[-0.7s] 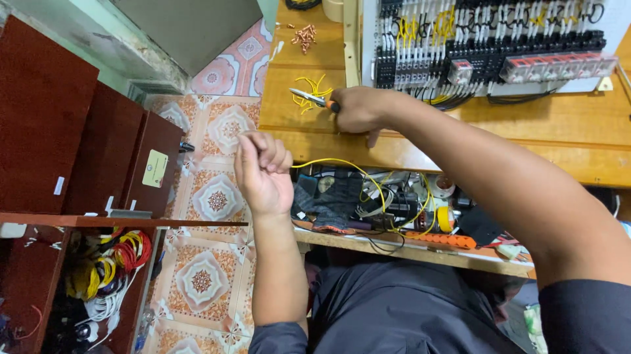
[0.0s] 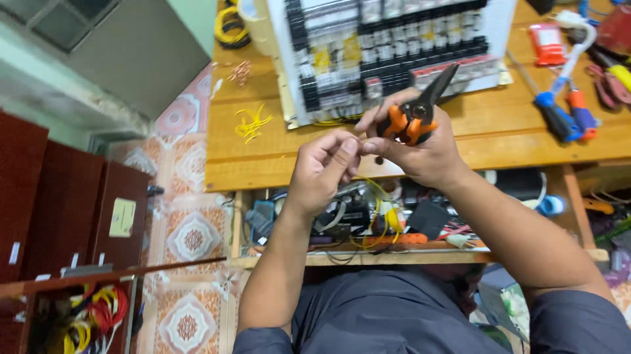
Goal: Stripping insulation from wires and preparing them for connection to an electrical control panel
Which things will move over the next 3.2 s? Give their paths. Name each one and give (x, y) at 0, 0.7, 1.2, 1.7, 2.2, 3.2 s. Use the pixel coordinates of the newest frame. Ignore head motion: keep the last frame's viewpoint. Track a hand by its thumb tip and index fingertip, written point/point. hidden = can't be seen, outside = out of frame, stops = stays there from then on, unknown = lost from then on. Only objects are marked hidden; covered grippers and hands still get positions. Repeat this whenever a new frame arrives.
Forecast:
orange-handled wire stripper: (418, 110) (509, 83) (417, 132) (410, 138) (415, 142) (405, 152)
long yellow wire: (375, 185) (417, 181) (407, 168) (403, 161) (404, 162) (394, 191)
left hand: (353, 142)/(363, 148) (389, 128)/(394, 129) (366, 119)/(369, 114) (389, 133)/(394, 127) (392, 136)/(397, 130) (409, 154)/(386, 156)
right hand: (360, 144)/(377, 115) (478, 89)/(483, 80) (420, 146)/(413, 115) (413, 156)/(403, 123) (411, 150)/(409, 129) (418, 168)/(399, 137)

